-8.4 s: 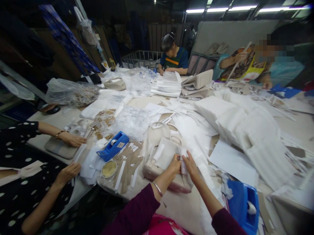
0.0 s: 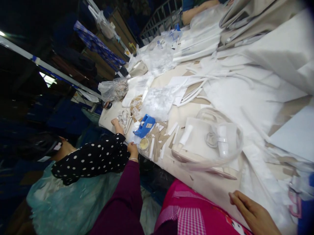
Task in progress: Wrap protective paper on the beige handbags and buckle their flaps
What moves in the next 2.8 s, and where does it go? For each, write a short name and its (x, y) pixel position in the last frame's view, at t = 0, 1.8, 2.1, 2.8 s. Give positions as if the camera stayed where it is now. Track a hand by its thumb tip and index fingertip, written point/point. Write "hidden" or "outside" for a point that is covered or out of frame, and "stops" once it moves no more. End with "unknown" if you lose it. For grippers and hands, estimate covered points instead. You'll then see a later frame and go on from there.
right hand: (230, 198)/(233, 208) (212, 182)/(209, 185) (210, 182)/(208, 187) unknown

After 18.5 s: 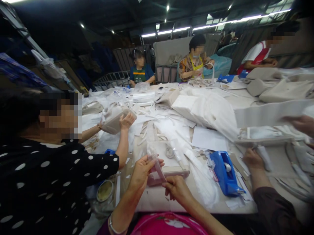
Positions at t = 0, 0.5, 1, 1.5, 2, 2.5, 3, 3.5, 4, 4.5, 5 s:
left hand: (157, 159)/(157, 156) (152, 179)/(154, 178) (126, 188)/(130, 187) (150, 146)/(150, 144) (149, 148)/(151, 147) (152, 155)/(154, 150) (159, 157)/(158, 152) (155, 151)/(159, 149) (156, 150)/(160, 148) (157, 148)/(159, 145) (157, 146)/(159, 144)
right hand: (164, 187)/(166, 195) (147, 133)/(143, 136) (158, 126)/(151, 129) (161, 163)/(159, 168) (155, 153)/(156, 158) (155, 154)/(150, 154) (158, 154)/(159, 157) (159, 165)/(158, 163) (161, 161)/(160, 166) (158, 161)/(158, 158) (158, 158)/(159, 156)

